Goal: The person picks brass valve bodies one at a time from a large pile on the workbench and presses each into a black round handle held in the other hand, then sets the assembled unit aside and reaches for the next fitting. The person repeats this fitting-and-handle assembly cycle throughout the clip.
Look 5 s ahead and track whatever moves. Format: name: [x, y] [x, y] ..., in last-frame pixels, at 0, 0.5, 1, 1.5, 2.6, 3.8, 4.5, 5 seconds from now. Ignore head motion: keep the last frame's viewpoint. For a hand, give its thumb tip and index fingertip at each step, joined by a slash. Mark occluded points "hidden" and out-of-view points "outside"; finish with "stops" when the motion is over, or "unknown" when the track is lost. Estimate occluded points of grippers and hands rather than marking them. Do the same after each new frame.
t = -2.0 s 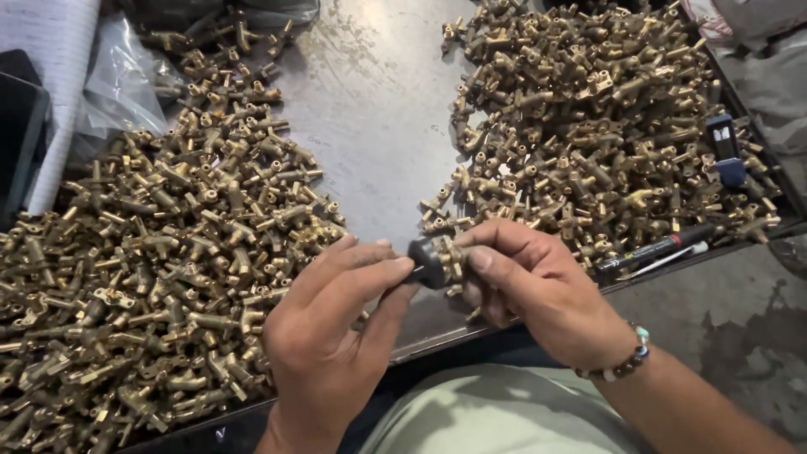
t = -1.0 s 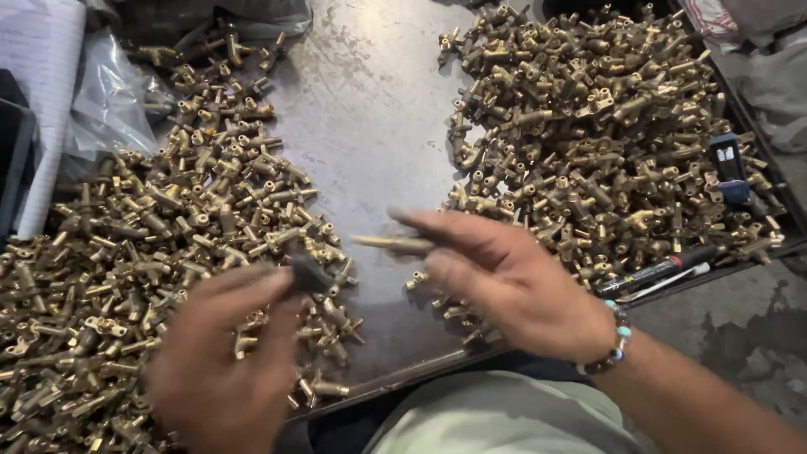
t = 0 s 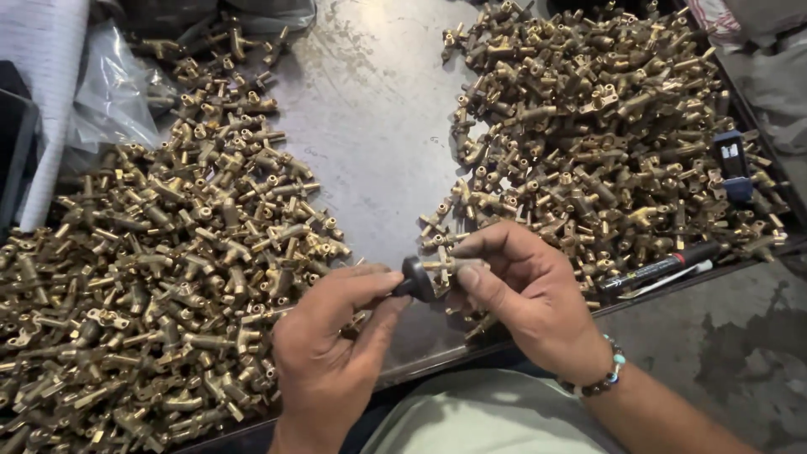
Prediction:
black round knob handle: [415, 280] [422, 306] [336, 295] [382, 297] [411, 267] [393, 284] [421, 259] [418, 287]
brass valve body: [448, 269] [447, 301] [402, 214] [352, 198] stops
brass valve body: hidden hidden hidden [429, 191] [439, 262] hidden hidden hidden
brass valve body: hidden hidden hidden hidden hidden hidden [460, 243] [442, 283]
left hand: [401, 302]/[389, 276] [401, 315]/[403, 300] [342, 316]/[322, 302] [372, 316]/[360, 295] [397, 287]/[389, 263] [382, 305]/[374, 283] [407, 281]/[399, 257] [399, 293]/[398, 277]
right hand: [471, 274]/[461, 255] [463, 312]/[458, 300] [428, 240]/[415, 170] [441, 199]/[442, 185] [456, 262]/[435, 253] [434, 248]/[436, 233] [483, 247]/[474, 227] [467, 294]/[461, 278]

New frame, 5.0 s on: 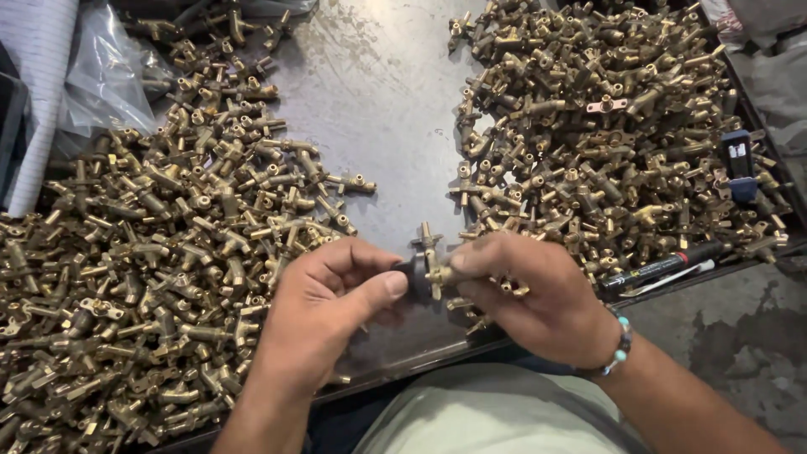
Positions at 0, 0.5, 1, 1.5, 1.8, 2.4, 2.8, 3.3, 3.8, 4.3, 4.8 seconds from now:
black round knob handle: [416, 277] [421, 267] [388, 272] [399, 263] [414, 255] [425, 277] [444, 280] [382, 278] [403, 267] [420, 279] [435, 289]
brass valve body: [441, 274] [450, 255] hidden hidden hidden hidden hidden hidden hidden hidden hidden
brass valve body: [426, 240] [426, 240] [436, 234] [450, 234] [451, 248] [452, 273] [467, 275] hidden hidden hidden hidden
brass valve body: hidden hidden hidden [441, 278] [441, 278] [441, 278] [441, 278] [441, 278] [457, 245] [452, 274] [459, 283]
left hand: [396, 283]/[395, 268] [403, 287]/[403, 268] [378, 296]/[365, 275] [385, 285]/[374, 261] [402, 276]/[392, 254] [405, 283]/[407, 263] [420, 294]/[420, 272] [368, 299]/[358, 281] [387, 291]/[378, 270] [402, 295]/[395, 273] [407, 302]/[410, 281]
right hand: [467, 286]/[461, 269] [470, 253]/[465, 250] [428, 262]/[446, 240] [465, 236]/[459, 222] [472, 244]/[460, 255] [461, 290]/[450, 264] [475, 270]/[473, 288] [434, 305]/[420, 273] [474, 239]/[468, 227] [468, 289]/[467, 268] [472, 278]/[463, 280]

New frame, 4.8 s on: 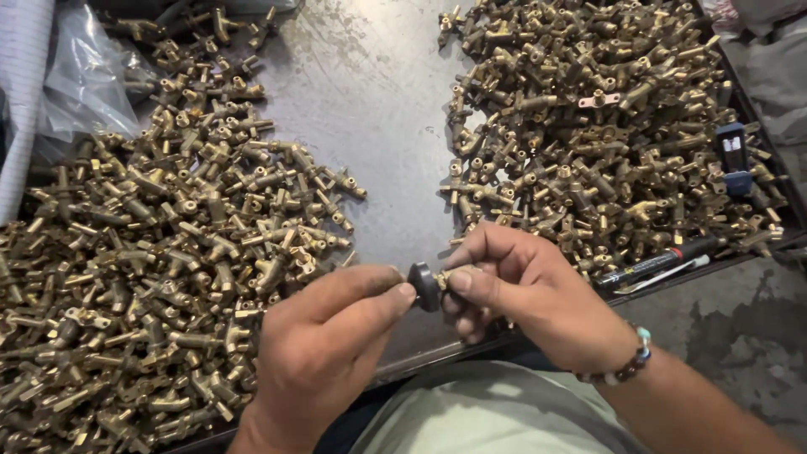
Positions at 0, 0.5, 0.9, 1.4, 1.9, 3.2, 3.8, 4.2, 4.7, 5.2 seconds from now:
black round knob handle: [424, 288] [401, 281] [404, 277] [407, 247] [424, 265] [414, 266] [421, 270] [428, 268] [440, 275] [434, 277]
brass valve body: hidden hidden [416, 183] [446, 242] [448, 259] hidden hidden hidden hidden hidden
brass valve body: hidden hidden hidden hidden hidden hidden [460, 240] [459, 255] [462, 271] [456, 275]
left hand: [397, 301]/[398, 280] [394, 299]/[381, 282] [395, 297]/[386, 281] [394, 267]/[382, 244] [401, 275]/[396, 253] [399, 286]/[395, 266] [409, 286]/[399, 268] [409, 285]/[404, 263] [416, 293]/[413, 265] [415, 296]/[411, 268]
right hand: [463, 275]/[454, 277] [452, 180]/[421, 150] [432, 187]/[433, 178] [473, 231]/[449, 231] [461, 269]/[449, 250] [484, 289]/[456, 276] [483, 224]/[473, 240] [479, 233]/[473, 266] [471, 249]/[472, 278] [468, 277]/[463, 287]

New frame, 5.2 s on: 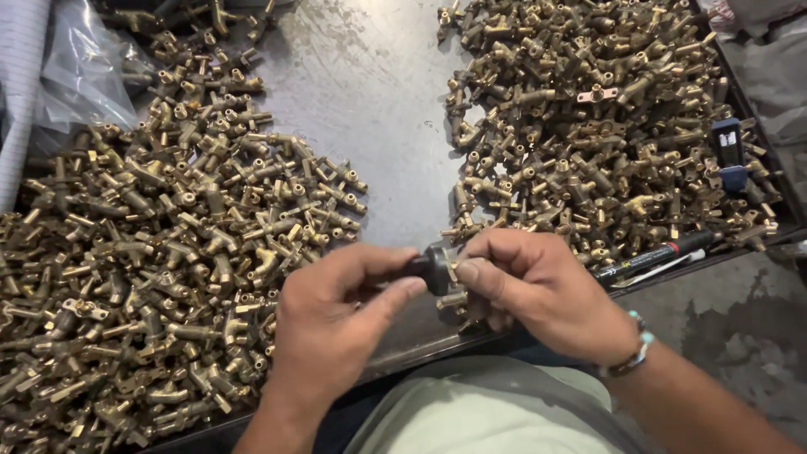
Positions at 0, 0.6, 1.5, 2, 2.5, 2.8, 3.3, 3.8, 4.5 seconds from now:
black round knob handle: [434, 270] [432, 286] [407, 275] [432, 268] [445, 280] [405, 264] [424, 273] [428, 258] [441, 294]
brass valve body: [455, 269] [255, 176] hidden hidden hidden hidden hidden hidden hidden
brass valve body: hidden hidden [448, 245] [453, 261] [464, 276] [481, 178] hidden hidden hidden
brass valve body: hidden hidden hidden hidden hidden hidden hidden [457, 247] [461, 290]
left hand: [414, 289]/[410, 261] [412, 304]/[413, 294] [396, 295]/[387, 278] [415, 284]/[407, 261] [415, 295]/[416, 271] [397, 288]/[388, 273] [413, 292]/[407, 273] [412, 279]/[404, 252] [420, 307]/[419, 283]
right hand: [467, 270]/[462, 281] [440, 248]/[398, 156] [463, 219]/[451, 231] [463, 246]/[453, 263] [473, 267]/[470, 286] [513, 190]/[492, 187] [476, 216]/[449, 197] [467, 267]/[462, 245] [472, 296]/[461, 273]

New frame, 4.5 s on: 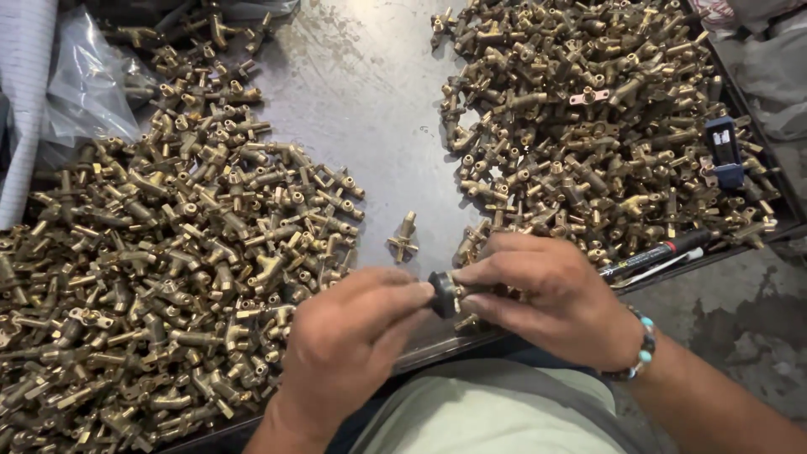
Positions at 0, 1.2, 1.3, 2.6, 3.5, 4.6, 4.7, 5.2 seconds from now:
black round knob handle: [441, 295] [403, 275] [401, 274] [425, 297] [411, 276] [432, 279] [437, 274] [464, 276]
brass valve body: [402, 238] [402, 238] [407, 236] [455, 294] hidden hidden hidden hidden
brass valve body: hidden hidden hidden hidden [502, 231] [474, 256] [474, 257] [481, 271]
left hand: [422, 309]/[419, 284] [391, 296]/[381, 281] [390, 295]/[378, 280] [405, 300]/[408, 285] [401, 298]/[397, 283] [412, 299]/[407, 276] [422, 295]/[415, 270] [443, 293]/[442, 269]
right hand: [473, 297]/[462, 275] [425, 233]/[395, 203] [431, 235]/[407, 213] [476, 302]/[469, 281] [522, 240]/[508, 232] [485, 231]/[480, 229] [492, 232]/[486, 247] [489, 240]/[487, 264]

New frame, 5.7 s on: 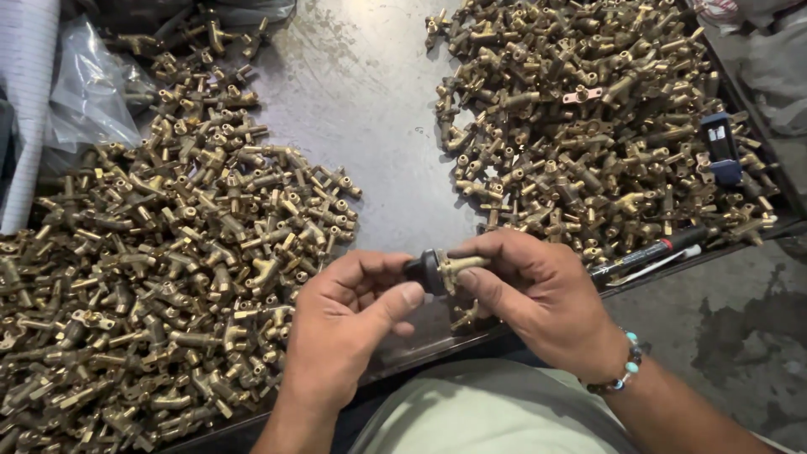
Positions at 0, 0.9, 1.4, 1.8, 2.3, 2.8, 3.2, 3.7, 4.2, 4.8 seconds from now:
black round knob handle: [427, 271] [439, 297] [432, 302] [453, 284] [483, 263] [453, 225] [438, 227] [455, 228] [446, 238] [457, 232]
brass valve body: [459, 266] [472, 288] [457, 300] [482, 276] [514, 252] [484, 219] [463, 225] [481, 221] [472, 232] [479, 227]
left hand: [408, 289]/[409, 268] [425, 321]/[416, 298] [412, 299]/[420, 287] [427, 295]/[426, 274] [458, 284]/[467, 266] [438, 243]/[436, 224] [419, 226]/[422, 213] [435, 242]/[437, 226] [433, 255]/[428, 232] [442, 245]/[434, 224]
right hand: [466, 278]/[453, 260] [475, 294]/[462, 296] [472, 314]/[468, 284] [491, 280]/[479, 269] [521, 259]/[507, 240] [486, 227]/[478, 207] [469, 234]/[467, 210] [483, 227]/[472, 213] [475, 240]/[466, 227] [486, 239]/[477, 220]

